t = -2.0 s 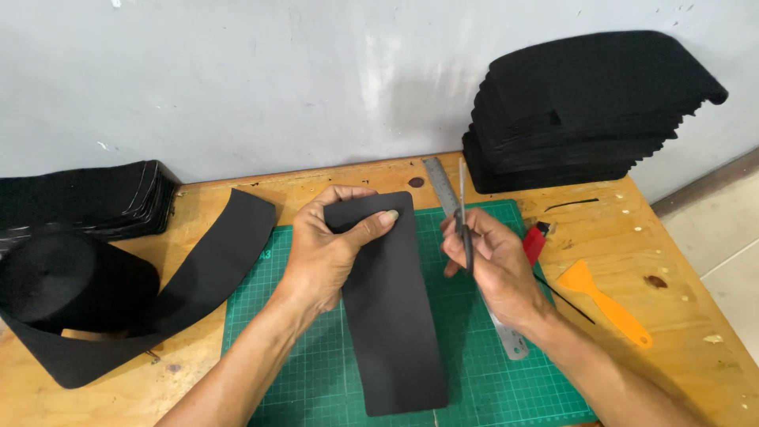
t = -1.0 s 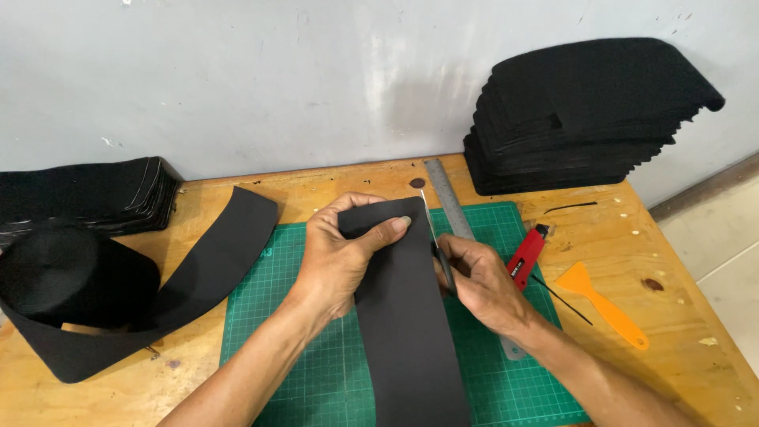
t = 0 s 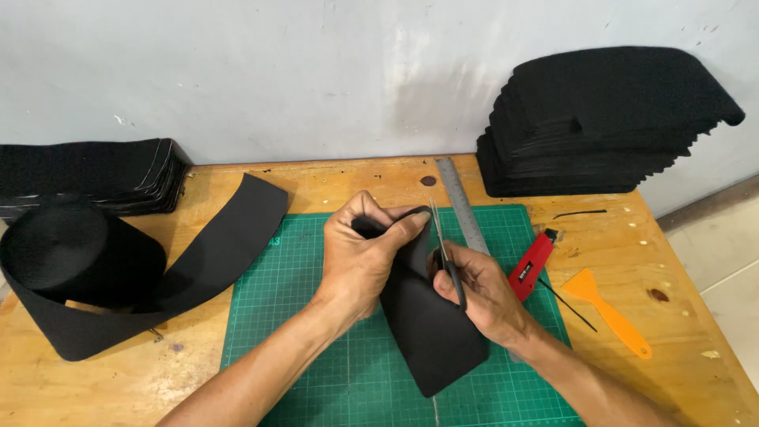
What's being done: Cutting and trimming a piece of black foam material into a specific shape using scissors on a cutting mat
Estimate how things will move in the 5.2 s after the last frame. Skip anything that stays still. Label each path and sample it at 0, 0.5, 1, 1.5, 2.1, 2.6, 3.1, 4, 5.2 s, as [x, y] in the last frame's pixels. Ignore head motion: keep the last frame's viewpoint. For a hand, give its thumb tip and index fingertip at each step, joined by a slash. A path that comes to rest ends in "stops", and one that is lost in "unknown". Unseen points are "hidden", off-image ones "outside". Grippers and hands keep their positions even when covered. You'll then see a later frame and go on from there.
black rectangular foam piece: [417, 302] [418, 301] [416, 301] [416, 302] [415, 305] [412, 306] [413, 316] [388, 309] [360, 255]
black-handled scissors: [445, 251] [440, 254] [438, 252] [438, 253] [436, 253] [433, 252] [497, 212] [464, 220] [443, 253]
left hand: [429, 216]/[396, 228] [423, 218]/[394, 229] [420, 218]/[393, 228] [419, 221]/[391, 228] [413, 223]/[388, 228] [411, 223]/[387, 228] [429, 239]/[409, 230] [428, 255]/[438, 261] [394, 213]/[406, 215]
right hand: [430, 266]/[437, 286] [423, 268]/[432, 291] [418, 264]/[434, 287] [418, 265]/[432, 289] [420, 272]/[436, 295] [415, 269]/[436, 292] [468, 235]/[459, 216] [445, 251]/[466, 228] [427, 278]/[440, 288]

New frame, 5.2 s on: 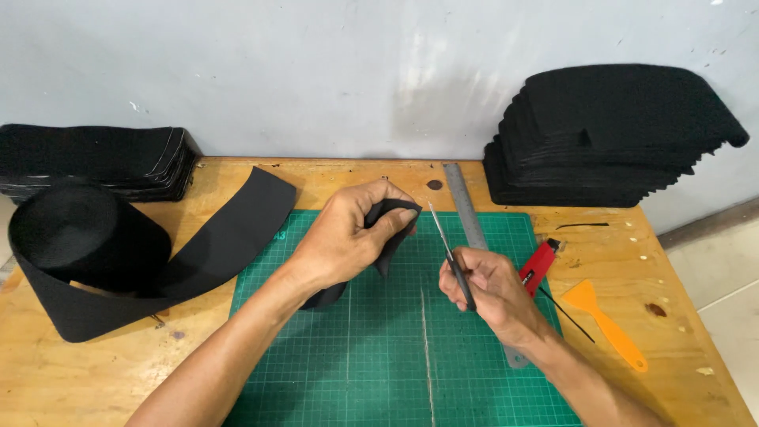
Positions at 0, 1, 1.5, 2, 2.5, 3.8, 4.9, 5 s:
black rectangular foam piece: [370, 251] [370, 265] [382, 288] [388, 294] [387, 293] [363, 280] [346, 281] [346, 283]
black-handled scissors: [451, 255] [441, 259] [446, 261] [449, 261] [447, 261] [438, 265] stops
left hand: [406, 212]/[418, 215] [409, 222]/[424, 226] [423, 227]/[433, 230] [433, 229]/[444, 229] [429, 229]/[443, 229] [420, 232]/[427, 235] [407, 240]/[410, 247] [407, 238]/[411, 244]
right hand: [434, 278]/[446, 290] [425, 281]/[440, 297] [434, 282]/[439, 297] [434, 282]/[437, 296] [432, 278]/[436, 301] [425, 286]/[435, 307] [425, 298]/[438, 314] [426, 295]/[437, 310]

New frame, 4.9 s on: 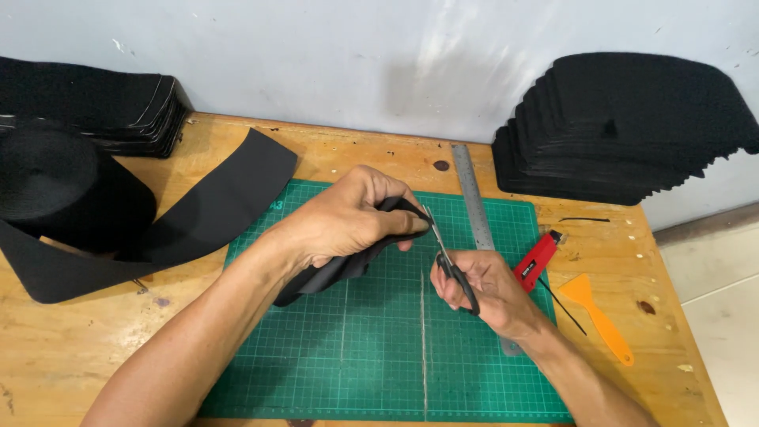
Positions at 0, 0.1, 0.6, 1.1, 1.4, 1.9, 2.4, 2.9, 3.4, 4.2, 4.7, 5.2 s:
black rectangular foam piece: [353, 261] [353, 262] [355, 260] [354, 259] [361, 265] [365, 265] [355, 263] [351, 261] [347, 261] [380, 249] [396, 254] [405, 253]
black-handled scissors: [445, 254] [445, 254] [442, 250] [441, 250] [446, 248] [448, 246] [445, 249] [444, 250] [444, 254] [488, 218] [481, 227] [465, 241]
left hand: [423, 222]/[425, 230] [423, 220]/[425, 227] [425, 215]/[429, 221] [423, 216]/[428, 220] [431, 213]/[436, 216] [434, 215]/[440, 217] [426, 218]/[430, 222] [424, 220]/[429, 224] [418, 221]/[423, 225] [423, 197]/[430, 192] [439, 200]/[437, 187] [450, 202]/[443, 195]
right hand: [436, 284]/[444, 300] [437, 281]/[443, 296] [431, 277]/[438, 294] [432, 279]/[442, 299] [434, 274]/[439, 293] [444, 271]/[431, 289] [434, 277]/[442, 293] [433, 278]/[443, 295] [430, 279]/[449, 299] [480, 234]/[478, 263] [467, 247]/[466, 267] [452, 258]/[457, 277]

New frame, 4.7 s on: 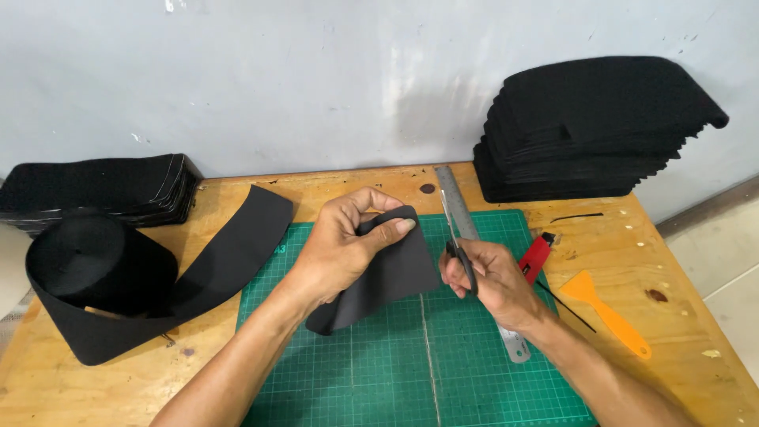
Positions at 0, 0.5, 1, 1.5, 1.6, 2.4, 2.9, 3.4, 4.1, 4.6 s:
black rectangular foam piece: [377, 278] [384, 276] [384, 278] [382, 282] [382, 282] [403, 233] [420, 236] [424, 243] [418, 277] [392, 269]
black-handled scissors: [455, 242] [445, 257] [439, 261] [437, 259] [438, 258] [474, 224] [467, 231] [471, 234] [475, 230] [448, 249]
left hand: [407, 223]/[406, 212] [416, 224]/[411, 219] [421, 227]/[422, 222] [419, 227]/[420, 223] [417, 228]/[420, 223] [434, 249]/[372, 190] [456, 260]/[436, 208] [448, 270]/[431, 269] [447, 253]/[439, 242] [418, 221]/[407, 218]
right hand: [444, 262]/[449, 281] [433, 274]/[444, 292] [419, 279]/[440, 300] [427, 282]/[442, 298] [429, 281]/[443, 299] [450, 245]/[459, 240] [444, 250]/[456, 242] [448, 253]/[459, 243] [450, 246]/[458, 246] [439, 269]/[443, 290]

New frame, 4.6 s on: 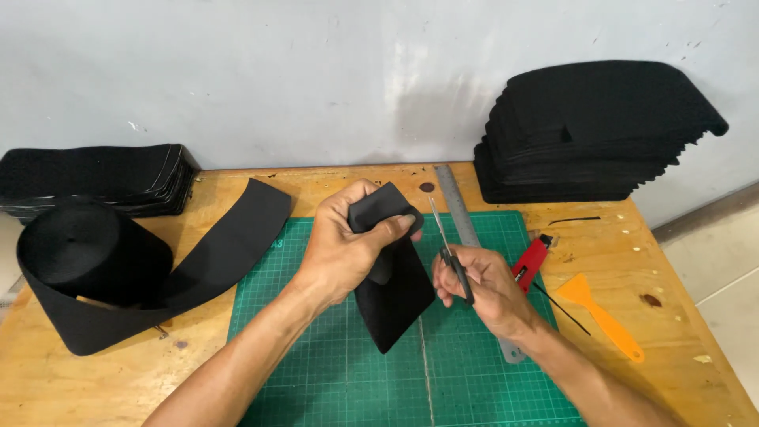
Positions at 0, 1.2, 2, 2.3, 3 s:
black-handled scissors: [447, 248] [435, 257] stops
right hand: [438, 269]/[441, 289] [421, 280]/[436, 300] stops

